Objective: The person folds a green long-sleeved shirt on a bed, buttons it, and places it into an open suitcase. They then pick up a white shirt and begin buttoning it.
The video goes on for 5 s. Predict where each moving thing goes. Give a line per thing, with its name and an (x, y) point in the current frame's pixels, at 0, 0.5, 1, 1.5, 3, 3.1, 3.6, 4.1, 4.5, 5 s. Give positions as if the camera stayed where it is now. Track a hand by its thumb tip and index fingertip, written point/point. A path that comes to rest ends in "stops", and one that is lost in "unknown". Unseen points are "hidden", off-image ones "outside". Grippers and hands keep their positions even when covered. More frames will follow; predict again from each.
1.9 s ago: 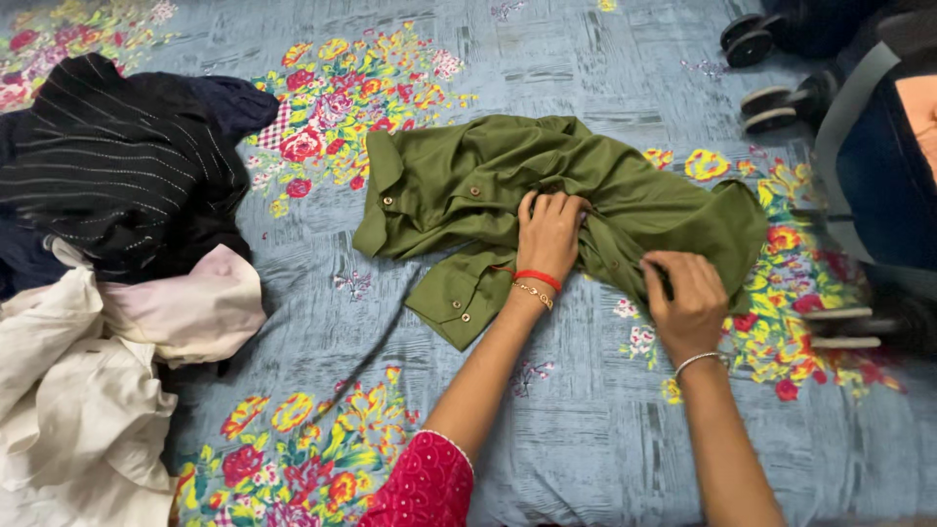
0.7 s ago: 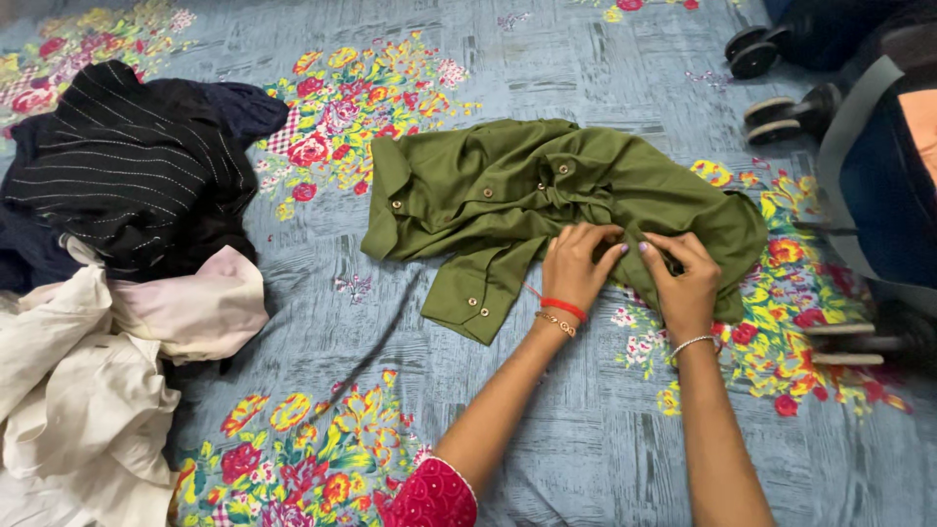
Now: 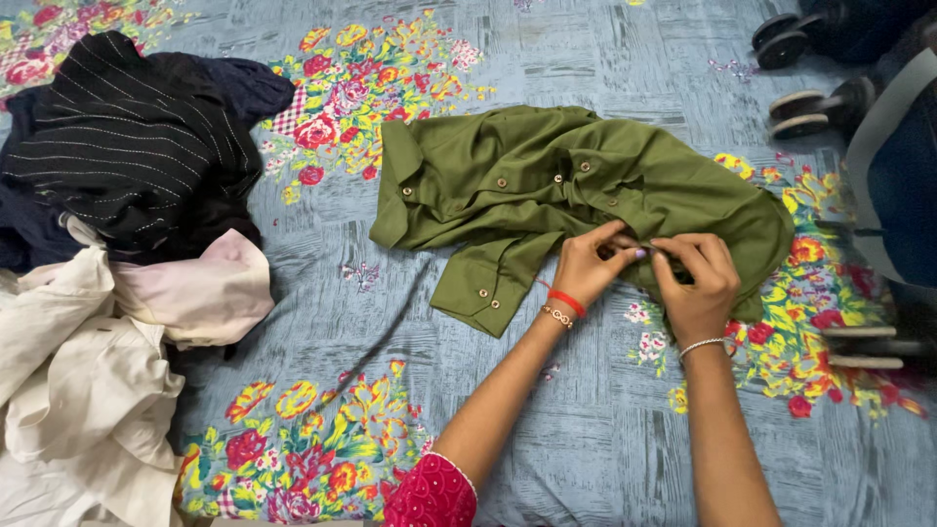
green long-sleeved shirt: (583, 187) (585, 185) (584, 186) (588, 187) (595, 33) (558, 102) (557, 90) (553, 125) (567, 117) (540, 102)
left hand: (637, 250)/(628, 226) (633, 247)/(619, 224) (642, 256)/(657, 223) (639, 251)/(647, 235) (385, 109)/(397, 68) (405, 186)/(407, 151) (428, 204)/(405, 173) (418, 197)/(410, 184) (433, 210)/(415, 198) (427, 216)/(417, 166)
right hand: (657, 254)/(661, 242) (646, 258)/(655, 245) (655, 256)/(662, 245) (659, 258)/(660, 247) (709, 126)/(700, 67) (667, 174)/(658, 157) (487, 45)/(510, 22) (507, 261)/(514, 265) (466, 143)/(489, 132) (532, 10)/outside

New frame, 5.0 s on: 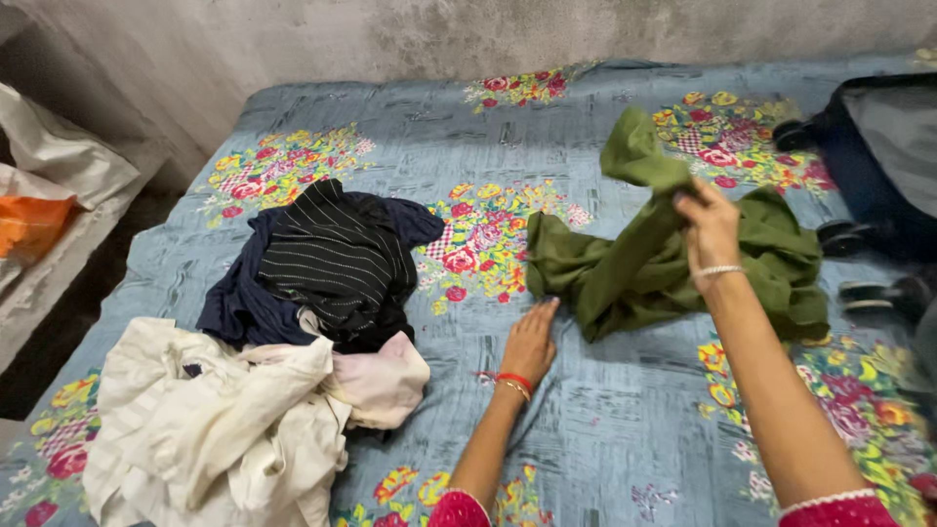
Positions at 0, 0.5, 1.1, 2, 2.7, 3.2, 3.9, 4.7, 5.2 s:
green long-sleeved shirt: (674, 271) (676, 268) (657, 245) (643, 255) (659, 263) (650, 269) (654, 273) (669, 303) (634, 320)
left hand: (549, 340)/(551, 299) (536, 292)/(524, 255) (497, 187)/(468, 183) (497, 332)/(476, 335) (555, 337)/(559, 313) (545, 329)/(545, 321) (551, 324)/(546, 313) (540, 303)/(557, 285) (554, 320)/(554, 307)
right hand: (675, 208)/(668, 193) (657, 356)/(658, 350) (664, 190)/(681, 155) (681, 357)/(679, 345) (911, 348)/(911, 350) (817, 379)/(820, 367) (864, 354)/(893, 327) (861, 330)/(870, 328) (731, 346)/(732, 342)

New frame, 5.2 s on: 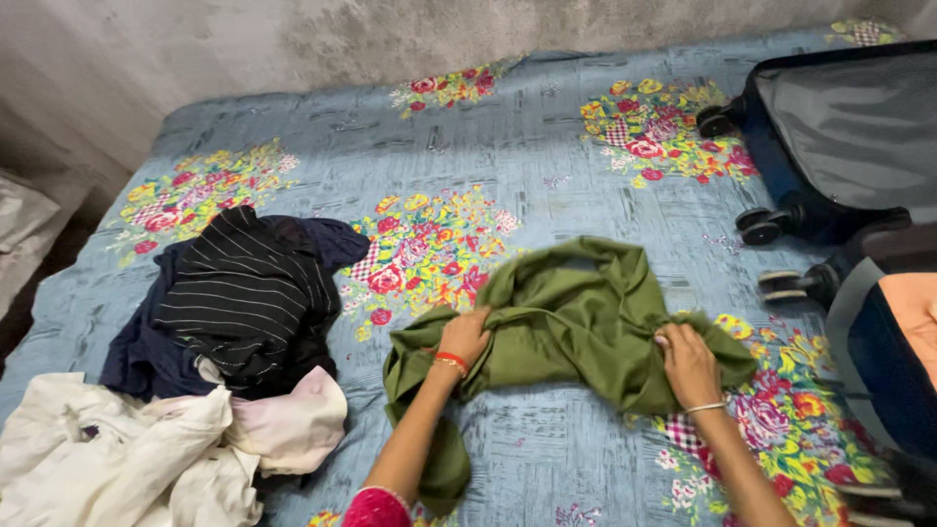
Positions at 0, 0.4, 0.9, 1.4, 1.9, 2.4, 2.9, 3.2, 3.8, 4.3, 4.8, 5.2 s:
green long-sleeved shirt: (564, 325) (564, 233) (568, 272) (563, 303) (552, 294) (578, 274) (558, 279) (547, 277) (509, 277) (523, 281) (552, 296) (563, 305)
left hand: (486, 332)/(486, 318) (394, 233)/(403, 215) (443, 351)/(462, 334) (426, 399)/(410, 351) (410, 338)/(401, 313) (449, 329)/(442, 305) (389, 305)/(395, 317) (437, 308)/(425, 307) (367, 334)/(356, 332) (470, 359)/(467, 336) (503, 400)/(515, 379) (483, 412)/(502, 393)
right hand: (656, 342)/(658, 338) (706, 215)/(712, 219) (771, 355)/(768, 339) (618, 370)/(619, 340) (438, 355)/(428, 320) (509, 283)/(505, 276) (437, 316)/(436, 315) (405, 273)/(423, 249) (357, 286)/(365, 263) (590, 369)/(590, 354) (740, 404)/(732, 394) (788, 420)/(792, 418)

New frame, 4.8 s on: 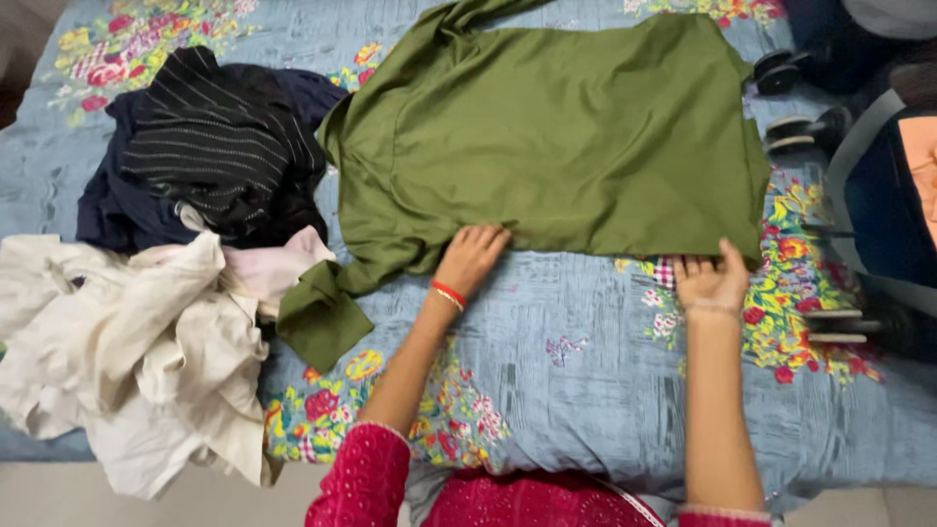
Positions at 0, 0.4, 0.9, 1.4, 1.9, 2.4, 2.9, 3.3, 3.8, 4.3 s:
green long-sleeved shirt: (542, 143) (554, 151) (553, 139) (546, 140) (539, 147) (541, 145) (538, 138) (544, 147) (560, 145) (575, 151)
left hand: (493, 253)/(504, 232) (473, 264)/(492, 245) (570, 233)/(571, 194) (648, 180)/(656, 140) (645, 177)/(653, 138) (645, 177)/(652, 138) (643, 177)/(649, 138) (649, 183)/(651, 139) (644, 247)/(653, 204) (615, 254)/(622, 216)
right hand: (722, 246)/(715, 239) (765, 257)/(768, 256) (634, 207)/(644, 182) (732, 142)/(741, 134) (727, 111)/(733, 91) (710, 84)/(719, 76) (715, 100)/(741, 90) (753, 133)/(768, 123) (771, 208)/(788, 175) (671, 251)/(707, 212)

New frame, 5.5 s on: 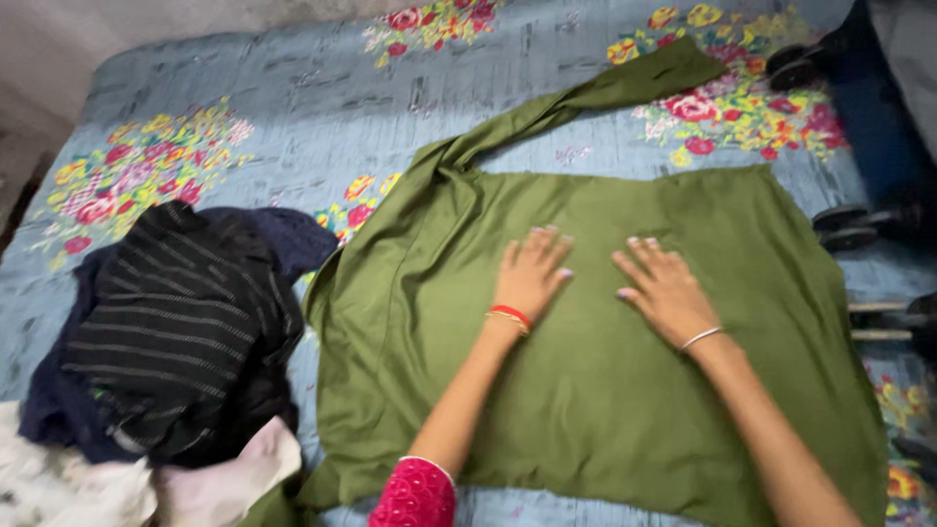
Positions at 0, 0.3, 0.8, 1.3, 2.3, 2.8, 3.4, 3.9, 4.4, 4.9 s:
green long-sleeved shirt: (578, 329) (579, 310) (569, 310) (566, 308) (582, 341) (559, 352) (531, 314) (523, 290) (536, 285) (526, 278)
left hand: (562, 273)/(560, 236) (524, 209)/(518, 180) (508, 183)/(519, 166) (542, 208)/(539, 175) (610, 471)/(613, 426) (483, 424)/(468, 391) (354, 256)/(334, 237) (352, 218)/(344, 213) (440, 193)/(431, 175) (401, 215)/(389, 189)
right hand: (629, 294)/(628, 253) (714, 210)/(715, 179) (717, 184)/(721, 157) (701, 197)/(721, 160) (655, 476)/(671, 427) (605, 451)/(632, 406) (375, 305)/(378, 268) (375, 274)/(381, 237) (427, 232)/(435, 205) (421, 236)/(440, 202)

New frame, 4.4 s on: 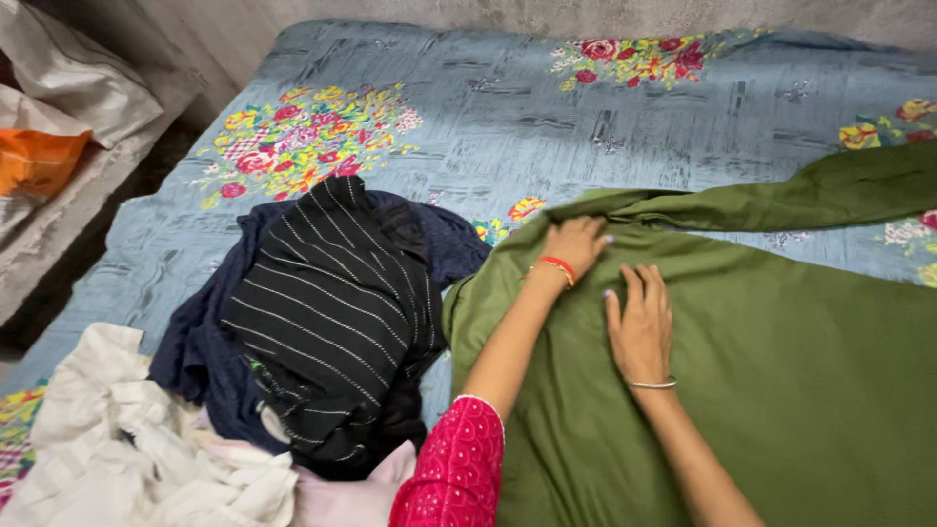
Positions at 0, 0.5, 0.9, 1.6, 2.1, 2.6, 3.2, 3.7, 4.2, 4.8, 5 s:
green long-sleeved shirt: (717, 388) (724, 384) (718, 414) (740, 472) outside (799, 525) (750, 397) (780, 409) (752, 400) (769, 407) (766, 400)
left hand: (605, 241)/(596, 218) (575, 260)/(571, 229) (454, 358)/(433, 353) (586, 483)/(573, 433) outside outside (613, 423)/(635, 415) outside/(787, 487) outside/(800, 493) outside/(802, 490) outside/(800, 487)
right hand: (609, 292)/(626, 264) (600, 294)/(632, 261) (516, 383)/(527, 339) (587, 526)/(600, 474) outside outside outside outside/(833, 511) outside outside outside

